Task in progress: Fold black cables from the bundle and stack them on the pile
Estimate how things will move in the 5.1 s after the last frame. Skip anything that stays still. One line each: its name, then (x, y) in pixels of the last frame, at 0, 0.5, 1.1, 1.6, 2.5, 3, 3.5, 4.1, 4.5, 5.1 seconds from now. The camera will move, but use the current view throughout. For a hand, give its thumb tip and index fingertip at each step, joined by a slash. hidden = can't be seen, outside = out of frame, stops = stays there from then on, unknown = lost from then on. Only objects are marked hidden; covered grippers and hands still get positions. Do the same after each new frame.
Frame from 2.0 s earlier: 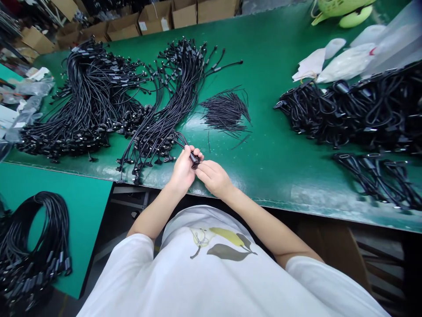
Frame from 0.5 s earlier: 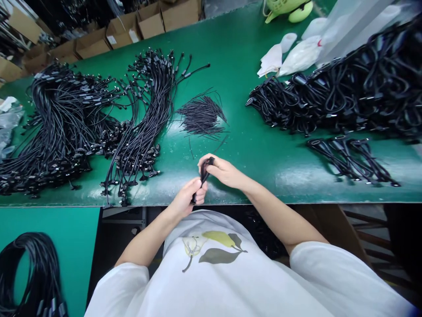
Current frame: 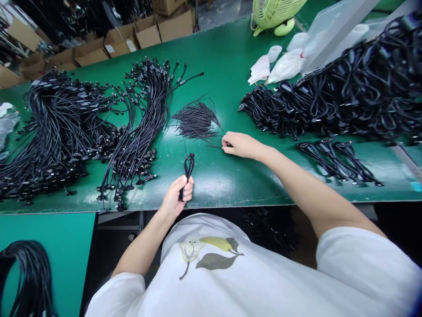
black cable: (187, 173) (193, 174) (191, 187) (190, 197) (193, 173) (183, 170) (187, 171) (186, 175) (183, 178) (180, 175)
left hand: (190, 178)/(192, 182) (195, 177)/(197, 178) (194, 177)/(197, 180) (197, 189)/(195, 192) (195, 180)/(197, 176) (181, 166)/(183, 162) (187, 185)/(199, 183) (188, 183)/(184, 173) (187, 182)/(185, 166) (182, 177)/(188, 175)
right hand: (224, 148)/(224, 148) (227, 146)/(225, 148) (197, 183)/(193, 181) (196, 193)/(198, 190) (195, 174)/(198, 175) (187, 165)/(189, 167) (190, 167)/(197, 175) (187, 172)/(193, 179) (187, 180)/(191, 185) (190, 169)/(192, 163)

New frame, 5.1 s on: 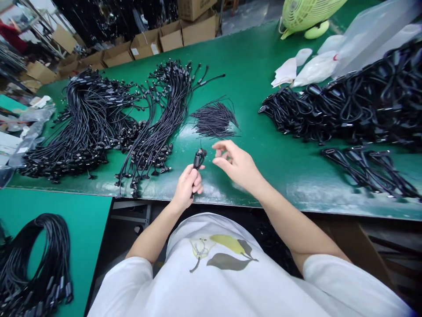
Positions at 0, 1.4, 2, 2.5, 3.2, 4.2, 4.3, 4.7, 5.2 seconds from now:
black cable: (197, 167) (204, 178) (203, 163) (202, 168) (201, 174) (205, 182) (203, 180) (201, 168) (204, 183)
left hand: (199, 169)/(204, 168) (205, 172)/(214, 176) (199, 170)/(198, 164) (196, 173)/(199, 170) (194, 176)/(197, 173) (202, 176)/(203, 169) (202, 173)/(202, 167) (201, 171)/(197, 162) (207, 178)/(210, 176)
right hand: (208, 162)/(209, 157) (212, 164)/(204, 157) (203, 164)/(202, 151) (208, 169)/(199, 162) (205, 178)/(201, 174) (209, 172)/(205, 175) (210, 168)/(205, 165) (203, 171)/(205, 168) (215, 167)/(216, 173)

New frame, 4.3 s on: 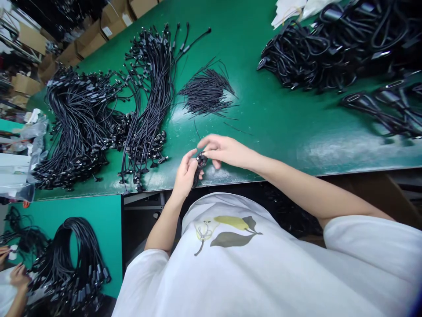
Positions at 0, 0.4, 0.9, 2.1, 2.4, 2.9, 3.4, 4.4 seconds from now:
black cable: (200, 165) (197, 152) (199, 169) (280, 129) outside hidden hidden hidden
black cable: hidden hidden hidden hidden hidden hidden (130, 135) (98, 135)
left hand: (197, 158)/(198, 151) (196, 156)/(192, 147) (201, 163)/(206, 159) (238, 172)/(239, 162) (228, 169)/(230, 165) (216, 168)/(222, 164) (125, 158)/(127, 155) (94, 163)/(105, 165)
right hand: (204, 151)/(200, 149) (198, 156)/(201, 151) (206, 150)/(210, 156) (273, 134)/(268, 136) outside (387, 108)/outside (238, 130)/(230, 126) unknown

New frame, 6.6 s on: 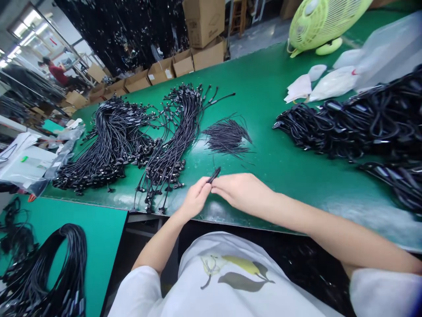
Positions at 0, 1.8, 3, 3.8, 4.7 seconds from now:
black cable: (212, 179) (221, 184) (233, 199) (202, 175) (225, 186)
left hand: (215, 183)/(218, 185) (232, 194)/(230, 187) (237, 198)/(241, 203) (206, 174)/(208, 177) (233, 202)/(234, 197)
right hand: (217, 190)/(218, 194) (206, 187)/(213, 179) (223, 156)/(219, 170) (212, 199)/(209, 203) (221, 179)/(222, 176)

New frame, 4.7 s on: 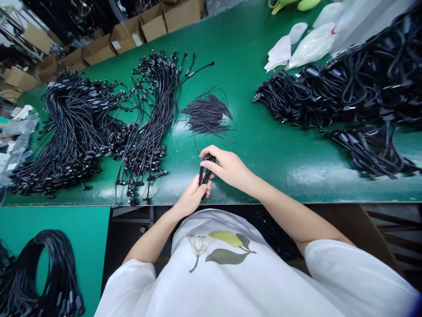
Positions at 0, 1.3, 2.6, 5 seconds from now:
black cable: (206, 170) (211, 189) (210, 169) (216, 164)
left hand: (214, 185)/(215, 179) (212, 193)/(210, 200) (209, 169)/(212, 171) (239, 180)/(237, 190)
right hand: (200, 163)/(201, 160) (214, 191)/(219, 190) (220, 168)/(219, 166) (212, 175)/(221, 180)

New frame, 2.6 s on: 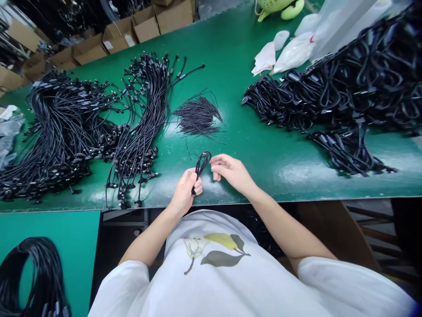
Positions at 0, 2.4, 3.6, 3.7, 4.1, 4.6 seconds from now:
left hand: (198, 171)/(202, 172) (226, 181)/(225, 191) (184, 180)/(177, 162) (179, 177)/(178, 163) (189, 175)/(187, 170) (195, 179)/(192, 170)
right hand: (210, 169)/(209, 167) (202, 176)/(211, 181) (212, 173)/(204, 166) (214, 176)/(206, 169) (200, 183)/(197, 172) (204, 175)/(199, 166)

